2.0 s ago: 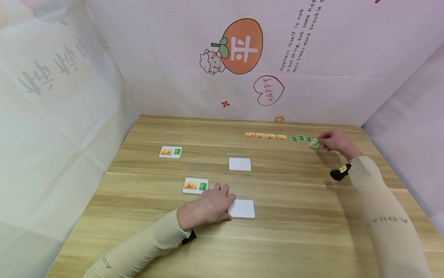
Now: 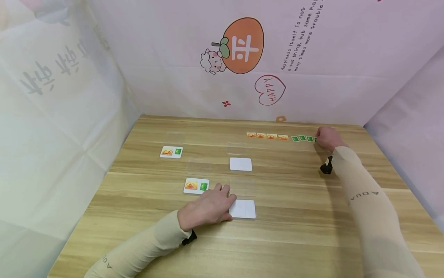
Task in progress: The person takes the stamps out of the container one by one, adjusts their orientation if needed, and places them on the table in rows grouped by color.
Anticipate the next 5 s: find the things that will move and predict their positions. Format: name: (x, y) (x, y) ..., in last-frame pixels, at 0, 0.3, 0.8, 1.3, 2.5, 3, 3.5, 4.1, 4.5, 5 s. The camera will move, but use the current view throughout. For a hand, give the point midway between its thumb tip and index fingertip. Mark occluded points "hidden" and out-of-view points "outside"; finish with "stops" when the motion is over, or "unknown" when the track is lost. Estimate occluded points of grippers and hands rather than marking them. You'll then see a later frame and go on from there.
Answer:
left hand: (236, 210) (236, 210) (236, 210) (237, 210) (237, 199) (232, 187) (222, 181) (211, 179) (204, 181) (202, 184)
right hand: (323, 138) (323, 138) (324, 138) (326, 136) (310, 132) (297, 137) (281, 144) (260, 155) (248, 162) (233, 165)

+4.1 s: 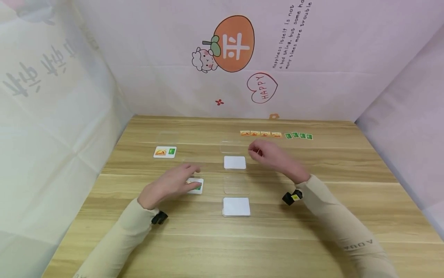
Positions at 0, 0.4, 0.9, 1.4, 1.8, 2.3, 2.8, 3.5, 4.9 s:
left hand: (204, 178) (198, 180) (195, 183) (196, 187) (195, 187) stops
right hand: (253, 153) (241, 160) (225, 163) (212, 174) (203, 182) (195, 185) stops

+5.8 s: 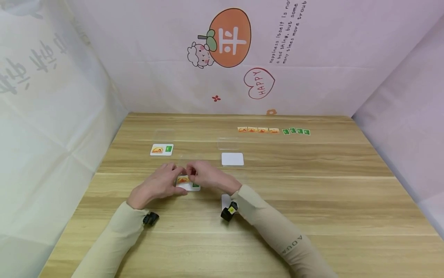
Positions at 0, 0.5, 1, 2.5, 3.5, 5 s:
orange stamp: (183, 180) (193, 175) (200, 166) (212, 143) (225, 132) (232, 130)
right hand: (194, 178) (203, 171) (210, 164) (221, 139) (234, 130) (241, 129)

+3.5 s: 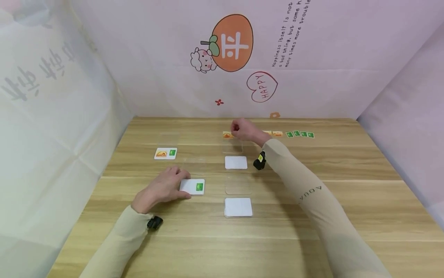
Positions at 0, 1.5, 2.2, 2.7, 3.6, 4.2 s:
right hand: (237, 133) (245, 132) (243, 131) (243, 132) (237, 135) (232, 142)

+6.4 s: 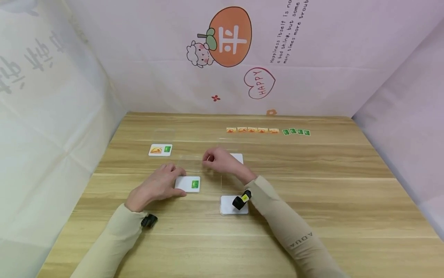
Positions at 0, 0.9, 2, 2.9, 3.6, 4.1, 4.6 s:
green stamp: (195, 185) (195, 185) (195, 184) (195, 183) (201, 177) (208, 170) (218, 163)
right hand: (207, 164) (200, 178) (199, 183) (201, 180) (207, 174) (215, 167) (226, 161)

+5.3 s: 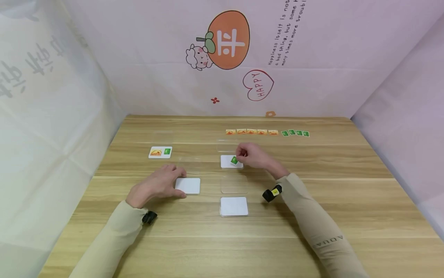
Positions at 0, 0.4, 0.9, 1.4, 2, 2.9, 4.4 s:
green stamp: (234, 160) (240, 158) (249, 156) (257, 155) (268, 154) (282, 151) (305, 140)
right hand: (241, 158) (247, 156) (256, 153) (265, 152) (276, 151) (291, 148) (313, 138)

